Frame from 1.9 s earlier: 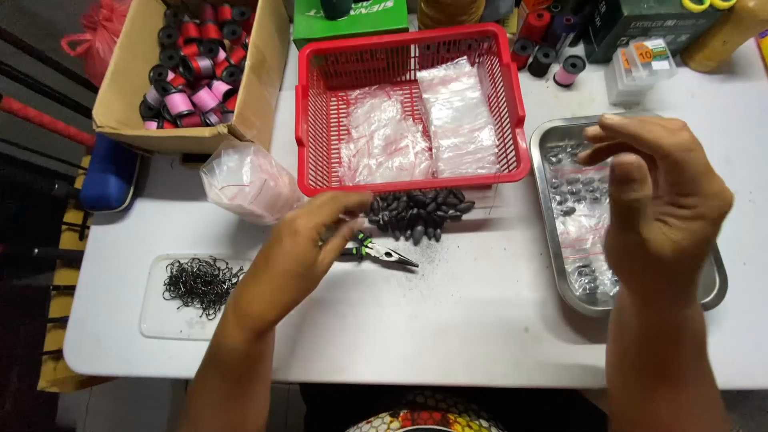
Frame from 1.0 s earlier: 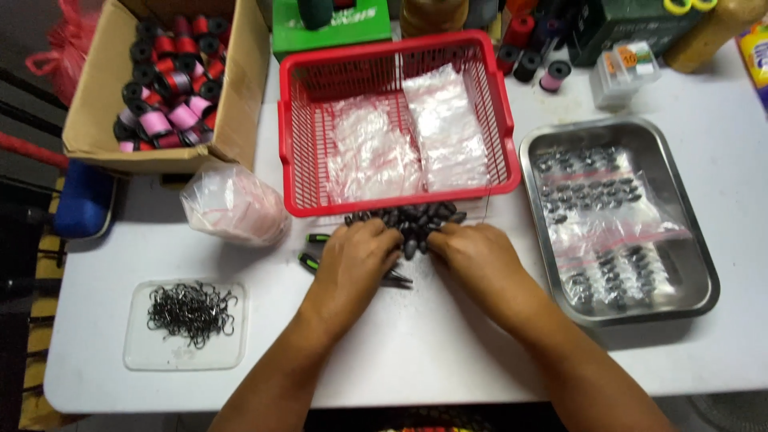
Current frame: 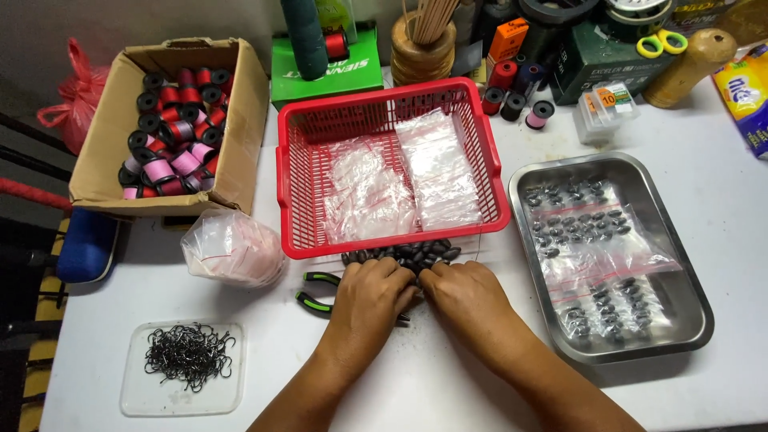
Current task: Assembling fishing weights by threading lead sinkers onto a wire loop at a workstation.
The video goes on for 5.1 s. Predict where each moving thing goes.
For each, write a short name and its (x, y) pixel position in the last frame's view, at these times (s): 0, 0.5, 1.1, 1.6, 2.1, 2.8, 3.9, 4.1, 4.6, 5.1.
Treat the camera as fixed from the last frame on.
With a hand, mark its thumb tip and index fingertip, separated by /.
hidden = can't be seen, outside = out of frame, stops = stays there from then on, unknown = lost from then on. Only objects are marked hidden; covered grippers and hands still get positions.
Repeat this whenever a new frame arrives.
dark oval lead sinker: hidden hidden hidden (416, 275) (403, 269) (363, 255) hidden hidden hidden hidden
left hand: (410, 286)/(403, 289) (404, 285)/(405, 297) (399, 289)/(406, 290) (422, 281)/(415, 260) (406, 275)/(403, 267) (371, 259)/(368, 250) (362, 265)/(355, 251) (362, 264)/(355, 253) (370, 267)/(363, 254) (369, 264)/(364, 252)
right hand: (438, 288)/(436, 295) (437, 287)/(434, 291) (433, 288)/(435, 291) (422, 279)/(420, 277) (453, 253)/(444, 253) (490, 230)/(498, 216) (569, 272)/(564, 264) (576, 272)/(564, 261) (581, 268)/(571, 247) (562, 259)/(561, 260)

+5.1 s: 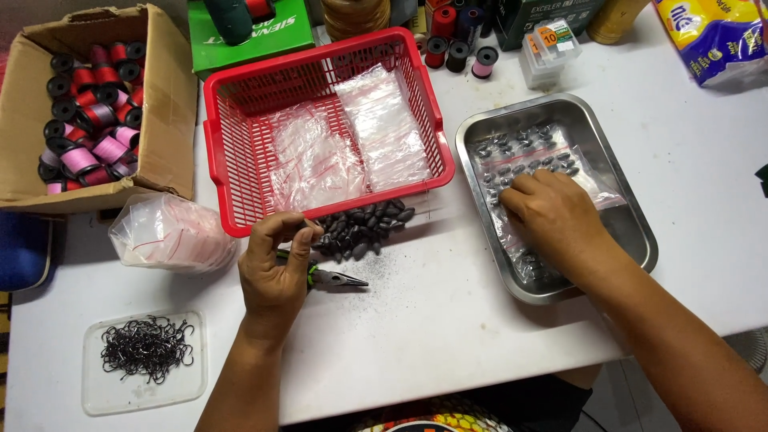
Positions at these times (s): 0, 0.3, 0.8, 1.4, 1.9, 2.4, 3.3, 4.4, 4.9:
dark oval lead sinker: hidden hidden hidden hidden (302, 203) (329, 213) (355, 225) stops
thin wire loop: hidden hidden hidden hidden hidden (395, 164) (365, 225) (381, 215) (400, 196)
left hand: (306, 229)/(301, 217) (307, 231)/(303, 219) (306, 232)/(303, 220) (306, 234)/(303, 219) (308, 210)/(301, 198) (339, 216)/(332, 203) (365, 228)/(349, 219) (370, 226)/(360, 219) (358, 227)/(350, 217)
right hand: (513, 206)/(512, 207) (504, 206)/(504, 207) (524, 191)/(514, 183) (513, 232)/(500, 207) (493, 181)/(483, 160) (419, 161)/(404, 156) (381, 218)/(369, 217) (404, 213)/(393, 206) (432, 195)/(415, 190)

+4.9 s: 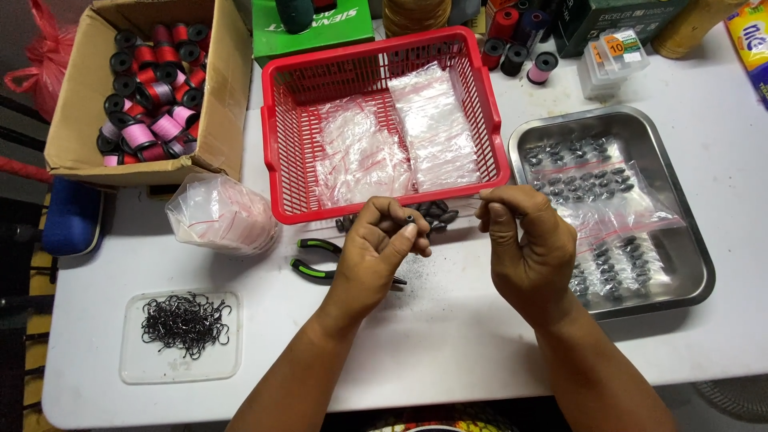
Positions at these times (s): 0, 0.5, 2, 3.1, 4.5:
dark oval lead sinker: (409, 221) (414, 229) (424, 235) (424, 233) (430, 237)
thin wire loop: (466, 200) (446, 225) (430, 233) (445, 229) (436, 236)
left hand: (412, 227)/(404, 217) (421, 230)/(413, 217) (429, 239)/(425, 224) (428, 238)/(429, 224) (430, 240)/(437, 228)
right hand: (500, 202)/(482, 196) (476, 222)/(460, 221) (432, 230)/(429, 235) (460, 227)/(452, 232) (440, 230)/(436, 240)

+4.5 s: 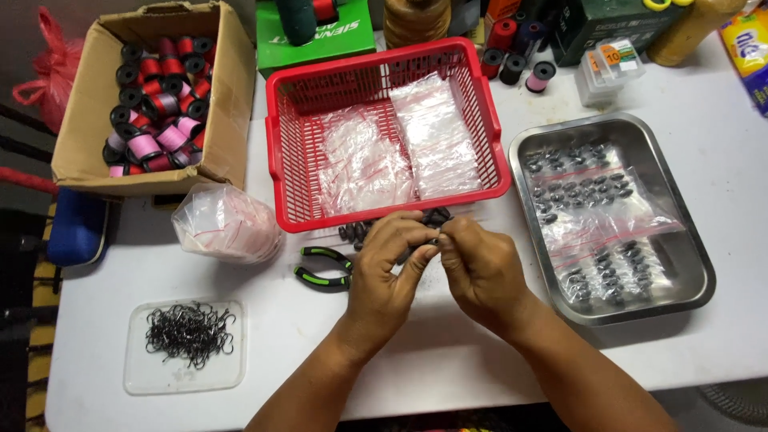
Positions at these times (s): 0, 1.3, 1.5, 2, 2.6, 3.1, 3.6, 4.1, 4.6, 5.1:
thin wire loop: (440, 241) (447, 238) (447, 240) (447, 246) (452, 255) (454, 252) (463, 251) (450, 258) (440, 257) (438, 248)
left hand: (435, 245)/(442, 233) (445, 246)/(442, 236) (440, 246)/(441, 236) (443, 248)/(439, 238) (442, 256)/(439, 244) (442, 259)/(442, 247) (440, 258)/(448, 249) (436, 260)/(450, 253) (433, 251)/(447, 249) (431, 251)/(439, 231)
right hand: (445, 235)/(440, 245) (462, 232)/(453, 245) (446, 240)/(441, 252) (458, 244)/(455, 250) (467, 251)/(466, 251) (471, 253)/(471, 252) (482, 248)/(476, 245) (461, 253)/(460, 254) (445, 248)/(442, 254) (435, 243)/(433, 251)

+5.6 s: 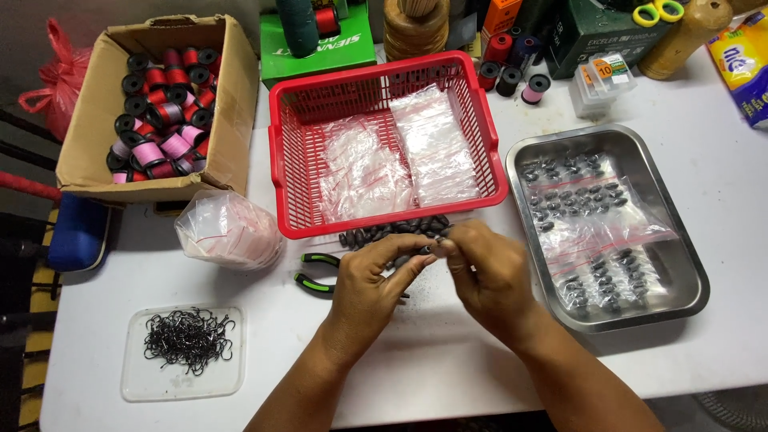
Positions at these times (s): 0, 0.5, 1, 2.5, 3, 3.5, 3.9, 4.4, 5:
thin wire loop: (436, 245) (444, 246) (453, 247) (451, 251) hidden hidden hidden (451, 246) (446, 251)
left hand: (432, 254)/(435, 240) (436, 253)/(441, 244) (440, 256)/(445, 245) (429, 259)/(441, 252) (429, 258)/(443, 257) (432, 259)/(431, 232) (430, 254)/(437, 241) (429, 253)/(436, 245) (429, 257)/(440, 249)
right hand: (443, 241)/(441, 247) (440, 249)/(439, 254) (463, 243)/(459, 252) (465, 246)/(458, 254) (440, 253)/(441, 261) (436, 241)/(434, 256) (434, 248)/(435, 255) (459, 244)/(455, 250) (456, 248)/(457, 256)

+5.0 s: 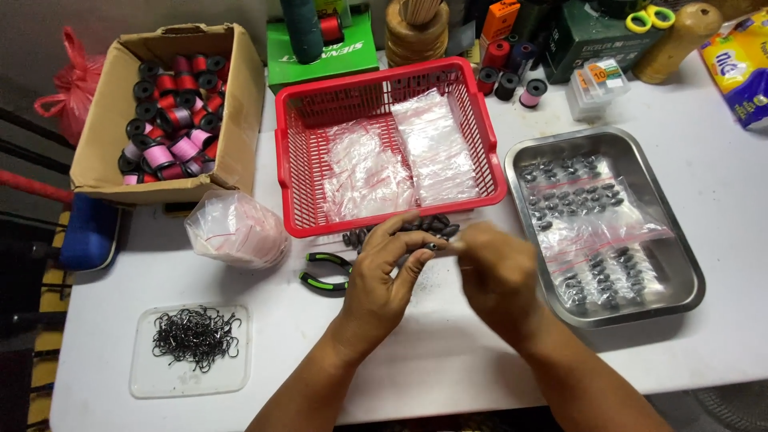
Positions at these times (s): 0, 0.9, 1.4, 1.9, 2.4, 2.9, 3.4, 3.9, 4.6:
thin wire loop: (448, 245) (452, 266) (452, 266) (454, 266) (458, 259) (451, 265) (465, 253) (449, 264) (442, 251)
left hand: (431, 250)/(441, 244) (439, 260)/(441, 246) (439, 256)/(445, 249) (437, 254)/(448, 251) (436, 254)/(447, 249) (434, 254)/(444, 249) (424, 250)/(436, 270) (436, 254)/(439, 259) (443, 258)/(434, 248)
right hand: (457, 242)/(458, 250) (443, 246)/(445, 251) (446, 245)/(447, 251) (450, 249)/(448, 252) (457, 240)/(456, 247) (440, 247)/(443, 257) (468, 238)/(466, 245) (443, 247)/(443, 255) (438, 243)/(437, 251)

